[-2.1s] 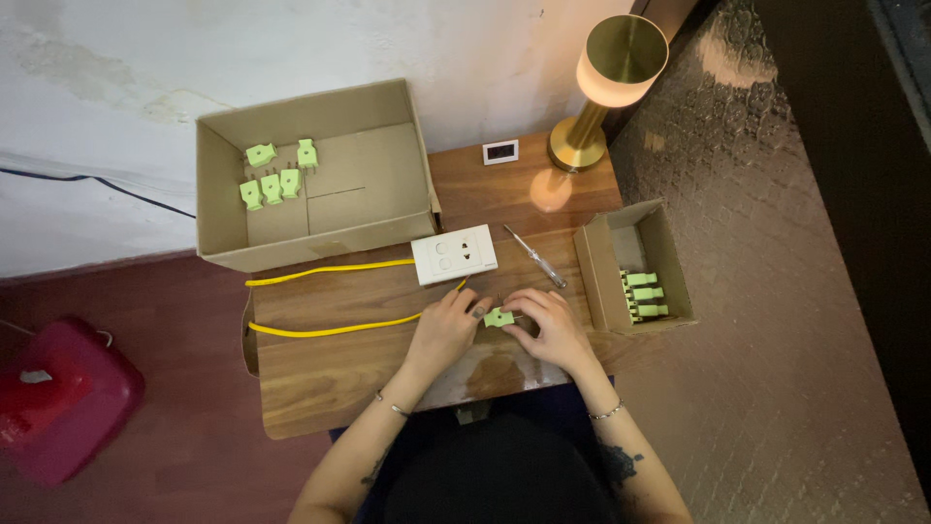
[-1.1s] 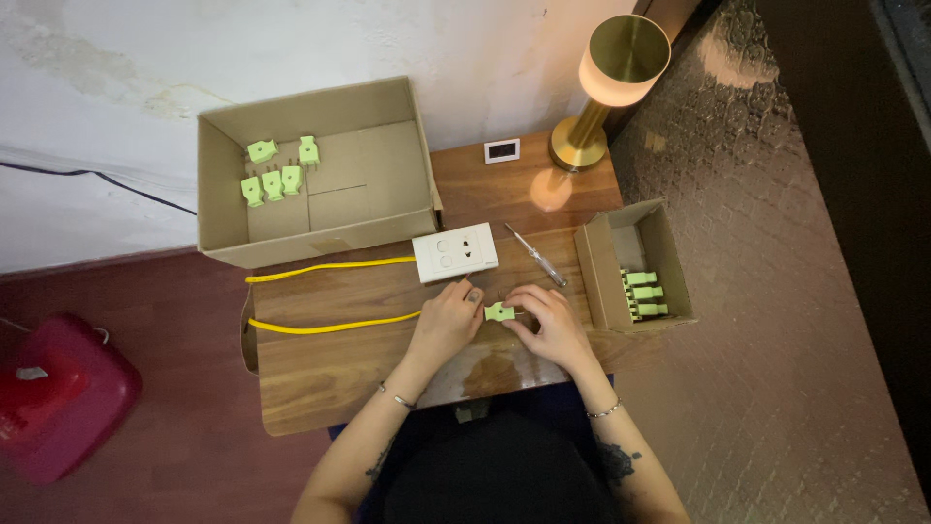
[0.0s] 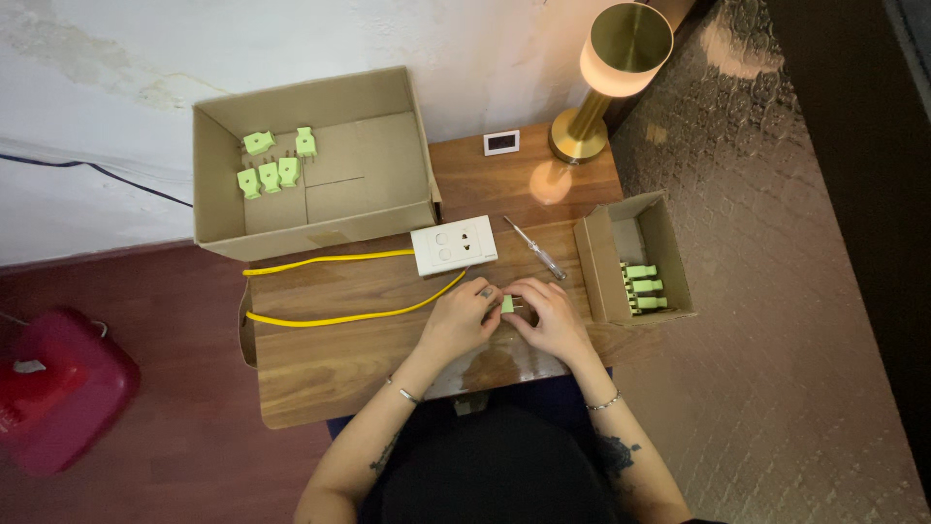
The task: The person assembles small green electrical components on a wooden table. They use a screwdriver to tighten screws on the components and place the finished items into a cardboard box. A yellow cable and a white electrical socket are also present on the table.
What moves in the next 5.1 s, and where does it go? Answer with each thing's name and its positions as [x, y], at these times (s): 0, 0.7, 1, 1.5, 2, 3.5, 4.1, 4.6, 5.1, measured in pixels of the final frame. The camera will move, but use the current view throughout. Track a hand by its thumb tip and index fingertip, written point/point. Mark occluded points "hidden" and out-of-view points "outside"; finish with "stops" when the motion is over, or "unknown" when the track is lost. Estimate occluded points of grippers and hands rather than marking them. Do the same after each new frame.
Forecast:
light green electrical plug: [505, 304] [502, 305] [502, 305] [501, 305] [501, 305] [484, 285] stops
left hand: [499, 311]/[493, 304] [497, 324]/[497, 307] [495, 326]/[496, 309] [495, 321]/[491, 313] [490, 321]/[491, 313] [485, 294]/[484, 287] stops
right hand: [504, 318]/[504, 294] [502, 318]/[500, 292] [502, 318]/[502, 292] [502, 318]/[501, 292] [502, 317]/[500, 291] [504, 290]/[503, 290] [502, 298]/[504, 296] [497, 298]/[504, 294] [536, 271]/[548, 255]

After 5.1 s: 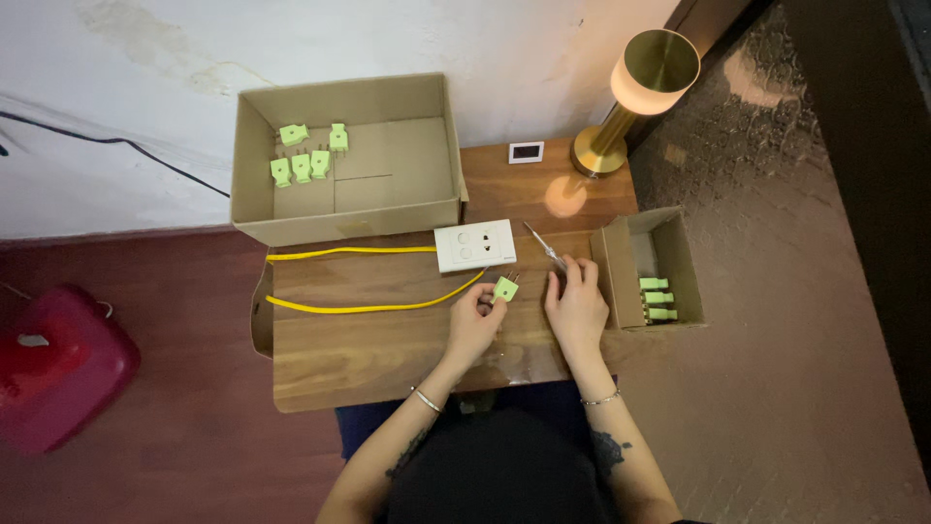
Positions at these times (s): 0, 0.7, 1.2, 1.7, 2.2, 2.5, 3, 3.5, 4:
clear-handled screwdriver: [548, 250] [561, 294] [546, 306] [541, 304] stops
right hand: [552, 277]/[564, 262] [562, 304]/[566, 294] [551, 316]/[552, 309] [546, 314]/[547, 307] [547, 309]/[546, 292] [545, 314]/[542, 293] [545, 312]/[542, 287] [542, 311]/[540, 292] [539, 306]/[538, 291]

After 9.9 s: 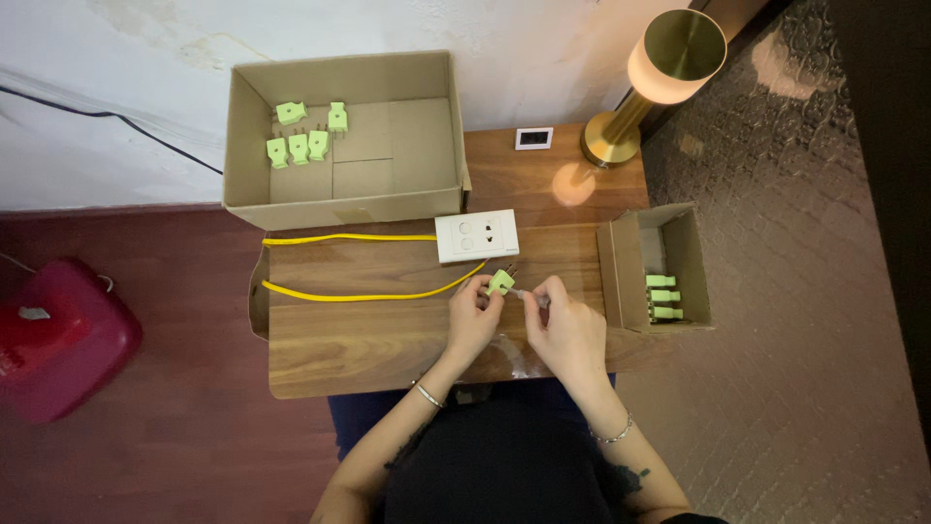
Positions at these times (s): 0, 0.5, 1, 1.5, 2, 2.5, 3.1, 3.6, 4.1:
light green electrical plug: [500, 282] [500, 282] [503, 281] [504, 284] [629, 264] [683, 294] [677, 296] [663, 276] [663, 276]
clear-handled screwdriver: [534, 297] [534, 296] [563, 291] [549, 252] [538, 242] [544, 251] [538, 251] [535, 251] [544, 252]
left hand: [496, 292]/[495, 282] [495, 291]/[496, 281] [498, 291]/[497, 282] [501, 294]/[499, 282] [607, 280]/[606, 257] [665, 252]/[669, 259] [655, 264]/[659, 262] [660, 257]/[663, 262] [488, 160]/[476, 169]
right hand: [527, 300]/[539, 301] [525, 302]/[538, 302] [566, 296]/[574, 294] [547, 270]/[557, 267] [551, 284]/[555, 276] [541, 268]/[555, 251] [536, 275]/[556, 240] [538, 267]/[552, 238] [546, 271]/[554, 256]

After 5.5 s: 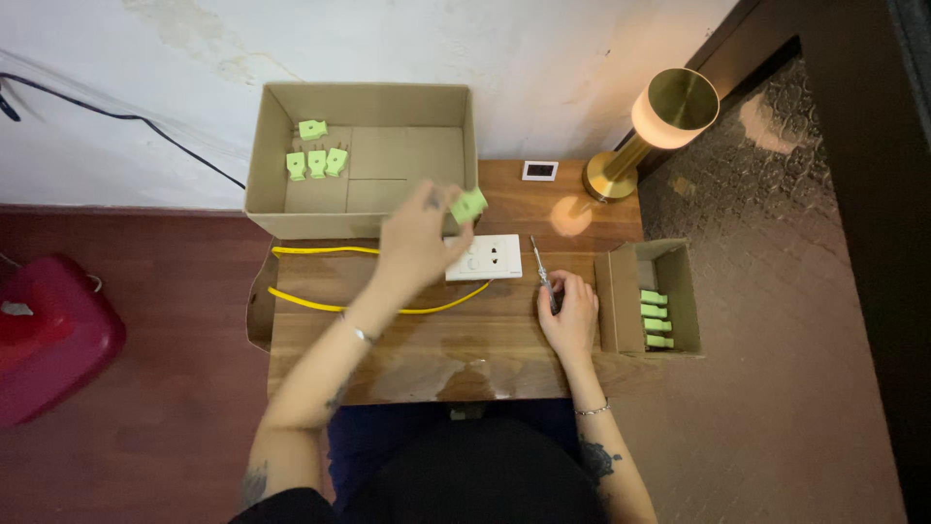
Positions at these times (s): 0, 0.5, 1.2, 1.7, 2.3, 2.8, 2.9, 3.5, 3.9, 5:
light green electrical plug: [467, 207] [504, 305] [492, 294] [500, 308] [507, 303] stops
left hand: [466, 229]/[458, 198] [500, 320]/[498, 298] [518, 317]/[511, 300] [493, 322]/[504, 298] [503, 317]/[507, 294] stops

